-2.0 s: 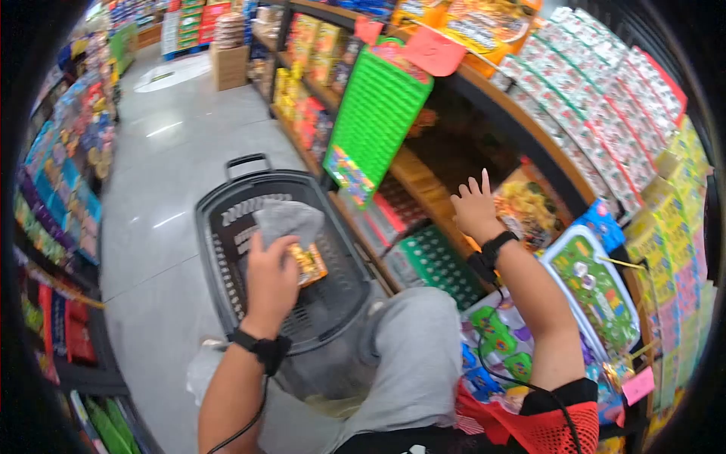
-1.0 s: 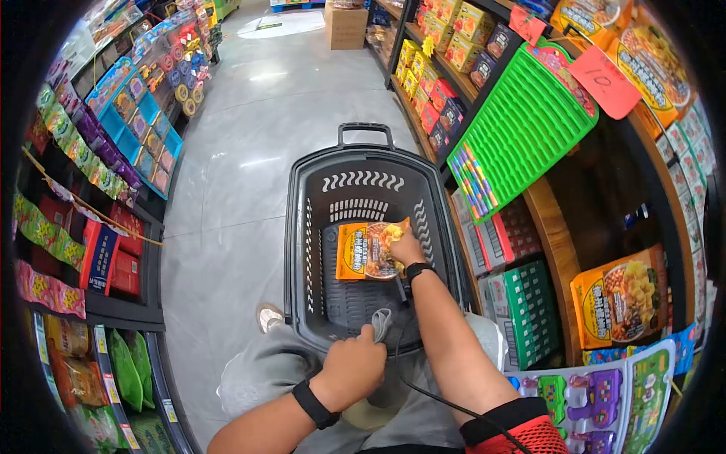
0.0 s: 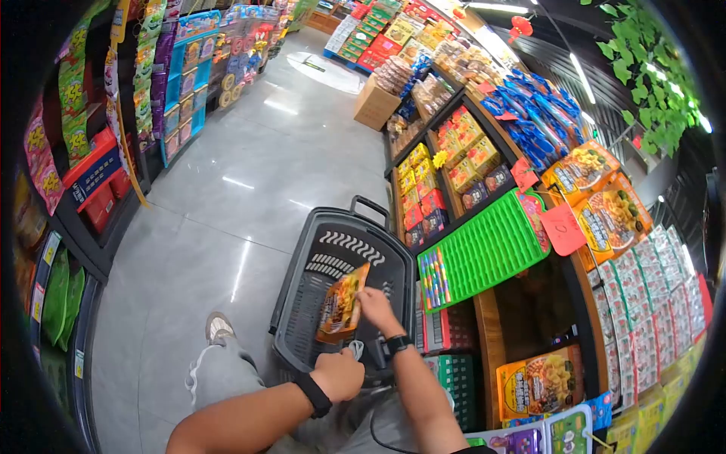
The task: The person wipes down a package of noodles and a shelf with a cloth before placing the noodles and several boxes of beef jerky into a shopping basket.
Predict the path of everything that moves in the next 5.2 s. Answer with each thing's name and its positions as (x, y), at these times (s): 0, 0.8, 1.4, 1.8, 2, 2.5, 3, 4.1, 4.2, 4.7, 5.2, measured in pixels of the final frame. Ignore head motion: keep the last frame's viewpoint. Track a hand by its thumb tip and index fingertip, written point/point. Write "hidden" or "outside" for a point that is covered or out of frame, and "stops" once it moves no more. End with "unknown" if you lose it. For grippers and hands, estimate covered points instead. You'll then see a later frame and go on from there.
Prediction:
gray cleaning cloth: (355, 350) (368, 361) (368, 362) (368, 362) (366, 361) (357, 365) (352, 334) (351, 269) (350, 267) (329, 203) (354, 208)
orange noodle packet: (343, 304) (537, 311) (533, 324) (533, 321) (533, 322) (526, 322) stops
black plastic shopping basket: (344, 293) (352, 301) (355, 303) (351, 301) (349, 299) (342, 296) (347, 273) (347, 206) (350, 204) (356, 194) (355, 199)
left hand: (349, 383)/(345, 374) (356, 390)/(353, 379) (354, 389)/(348, 382) (354, 388)/(348, 380) (353, 384)/(346, 377) (352, 397)/(340, 381) (350, 363)/(340, 352) (346, 289)/(345, 289) (344, 286)/(341, 283) (333, 226)/(330, 221) (325, 276)/(324, 270)
right hand: (358, 293)/(359, 301) (576, 300)/(575, 296) (533, 329)/(542, 311) (480, 336)/(494, 324) (480, 328)/(497, 321) (391, 367)/(394, 352) (365, 366)/(371, 349) (377, 249)/(377, 238) (377, 246)/(376, 233) (368, 241)/(369, 225) (384, 292)/(383, 284)

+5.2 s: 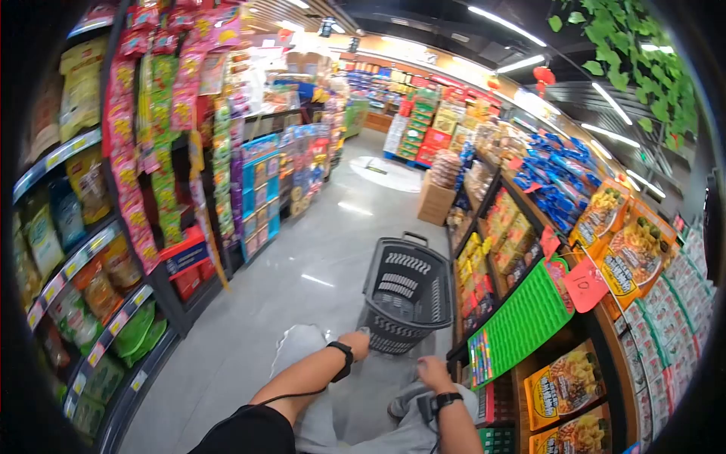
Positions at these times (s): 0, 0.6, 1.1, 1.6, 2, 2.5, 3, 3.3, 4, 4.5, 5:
gray cleaning cloth: (391, 299) (416, 303) (418, 297) (413, 280) (412, 312) (416, 284) (429, 266) (432, 264) (429, 255) (463, 258) (457, 263)
black plastic shopping basket: (408, 293) (401, 301) (401, 301) (406, 294) (407, 292) (411, 271) (412, 256) (413, 250) (418, 245) stops
left hand: (363, 351)/(364, 347) (404, 308)/(412, 307) (409, 296)/(412, 296) (405, 293)/(412, 289) (395, 324)/(399, 320) (404, 290)/(405, 290) (424, 274)/(422, 274) (421, 269)/(422, 269) (423, 264)/(424, 263) (452, 265)/(454, 265) (448, 271)/(449, 272)
right hand: (417, 367)/(419, 361) (416, 309)/(414, 303) (428, 285)/(426, 285) (447, 282)/(445, 284) (434, 307)/(436, 305) (421, 301)/(421, 299) (427, 273)/(426, 275) (438, 255)/(438, 255) (438, 274)/(439, 273) (516, 239)/(522, 227) (525, 239)/(536, 233)

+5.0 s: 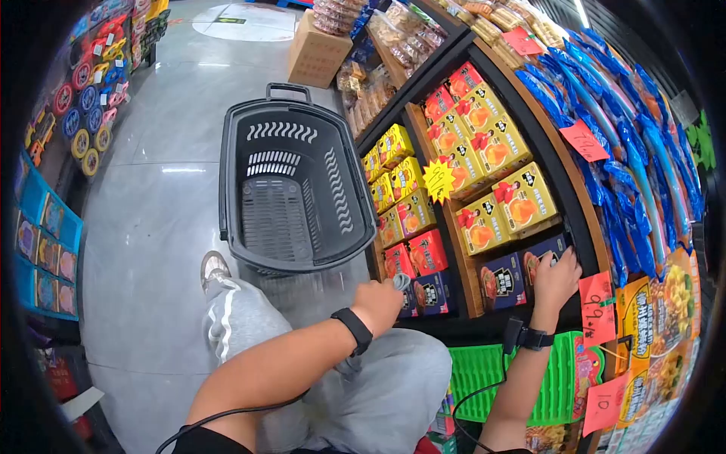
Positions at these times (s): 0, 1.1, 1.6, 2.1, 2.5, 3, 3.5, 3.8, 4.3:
gray cleaning cloth: (400, 281) (373, 229) (355, 265) (392, 299) (368, 286) (410, 235) (411, 244) (376, 217) (364, 288)
black plastic shopping basket: (295, 187) (308, 192) (319, 208) (372, 258) (407, 272) stops
dark blue beef jerky box: (542, 261) (512, 262) (436, 259) (438, 254) (412, 252) (384, 280) (412, 233) (398, 255) (397, 250)
left hand: (386, 309)/(386, 305) (364, 265)/(361, 254) (346, 283)/(349, 271) (368, 335)/(372, 318) (380, 317)/(351, 305) (374, 278)/(419, 248) (381, 297)/(420, 275) (357, 248)/(365, 221) (361, 245)/(373, 246)
right hand: (551, 255)/(571, 248) (504, 287)/(541, 258) (440, 273)/(469, 251) (445, 261)/(470, 246) (433, 252)/(445, 237) (404, 261)/(412, 243) (439, 251)/(434, 242) (429, 260)/(434, 244) (428, 268)/(447, 242)

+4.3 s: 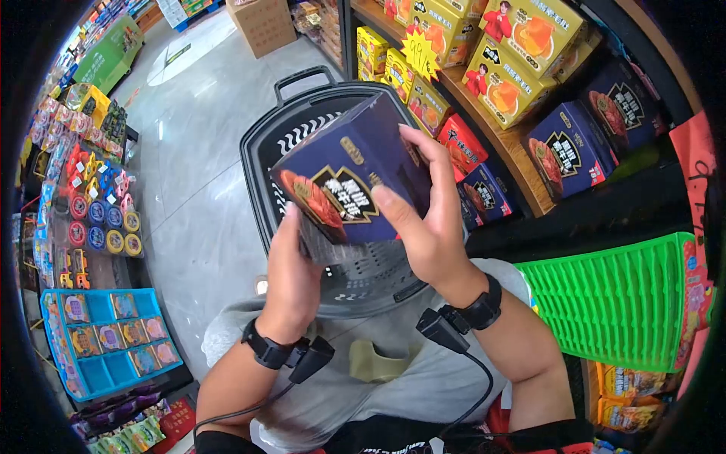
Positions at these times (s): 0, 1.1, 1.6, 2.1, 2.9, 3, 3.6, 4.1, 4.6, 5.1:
gray cleaning cloth: (323, 247) (273, 244) (364, 251) (334, 242) (423, 268) (408, 263) (301, 225) (313, 216) (321, 209) (307, 207)
dark blue beef jerky box: (352, 176) (350, 242) (363, 165) (340, 171) (348, 232) (356, 216) (424, 124) (316, 198) (327, 252) (350, 264)
left hand: (283, 201)/(320, 186) (250, 176)/(311, 193) (282, 184)/(352, 178) (282, 202)/(348, 196) (317, 229)/(337, 215) (316, 223)/(325, 205) (325, 236)/(306, 193) (326, 217)/(293, 182) (309, 260)/(307, 234) (278, 198)/(285, 187)
right hand: (376, 192)/(402, 133) (378, 260)/(391, 189) (427, 149)/(432, 137) (346, 216)/(397, 135) (425, 200)/(373, 134) (426, 168)/(379, 142) (497, 115)/(447, 101) (367, 207)/(366, 125) (358, 263)/(348, 215) (371, 266)/(360, 247)

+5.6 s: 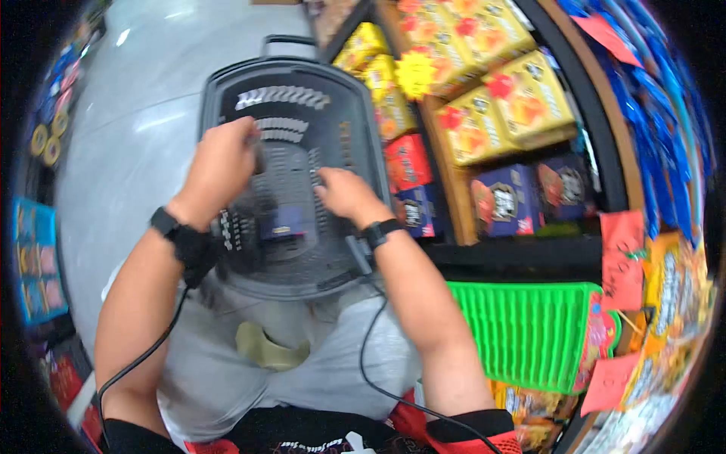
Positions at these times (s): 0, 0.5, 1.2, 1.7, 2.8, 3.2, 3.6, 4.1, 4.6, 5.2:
gray cleaning cloth: (254, 159) hidden hidden (289, 162) (219, 182) (280, 164) (316, 210) (262, 168) (314, 248) (257, 147)
dark blue beef jerky box: (281, 222) (269, 233) (304, 254) stops
dark blue beef jerky box: (505, 201) (505, 201) (505, 201) (505, 201) (502, 196) (411, 179) (329, 233) (328, 190) (368, 170) (348, 180)
left hand: (244, 144)/(252, 133) (231, 128)/(244, 102) (224, 119)/(232, 88) (277, 152)/(290, 125) (279, 176)/(297, 158) (250, 116)/(238, 104) (328, 234)/(341, 193) (241, 112)/(285, 110) (293, 182)/(334, 184) (221, 122)/(265, 114)
right hand: (319, 190)/(321, 173) (294, 243)/(269, 210) (294, 236)/(284, 216) (546, 192)/(558, 180) (503, 187)/(547, 174) (407, 206)/(471, 150) (300, 258)/(346, 185) (328, 234)/(393, 172) (408, 181)/(414, 173) (369, 185)/(404, 167)

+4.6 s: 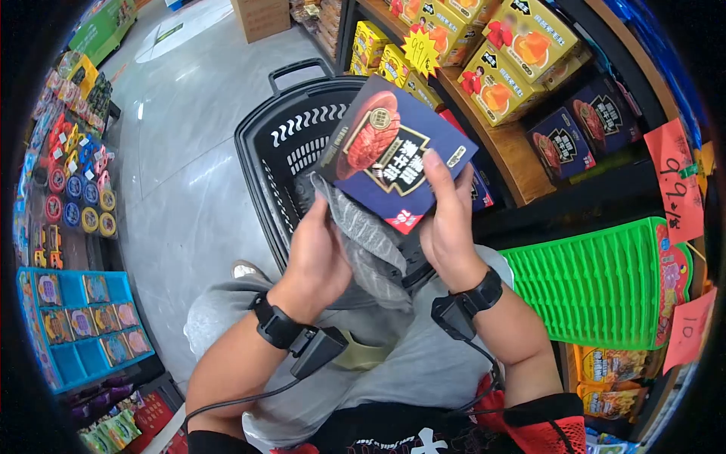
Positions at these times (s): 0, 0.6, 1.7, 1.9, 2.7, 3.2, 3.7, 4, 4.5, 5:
gray cleaning cloth: (363, 241) (281, 166) (294, 189) (285, 171) (331, 192) (384, 213) (284, 147) (302, 151) (306, 150) (334, 163)
dark blue beef jerky box: (397, 155) (380, 171) (380, 175) (368, 225) (404, 141) (411, 112) (360, 210) (366, 240) (376, 248) (385, 244)
left hand: (327, 187)/(367, 178) (242, 156)/(279, 137) (279, 161)/(317, 137) (265, 151)/(305, 124) (306, 165)/(343, 154) (323, 159)/(357, 151) (252, 135)/(274, 122) (261, 127)/(285, 116) (273, 131)/(298, 122) (305, 135)/(333, 133)
right hand: (429, 154)/(440, 146) (393, 169)/(430, 142) (438, 142)/(391, 141) (416, 175)/(380, 170) (419, 183)/(461, 128) (415, 159)/(465, 119) (383, 226)/(354, 196) (392, 245)/(360, 233) (387, 267)/(348, 247) (375, 191)/(373, 176)

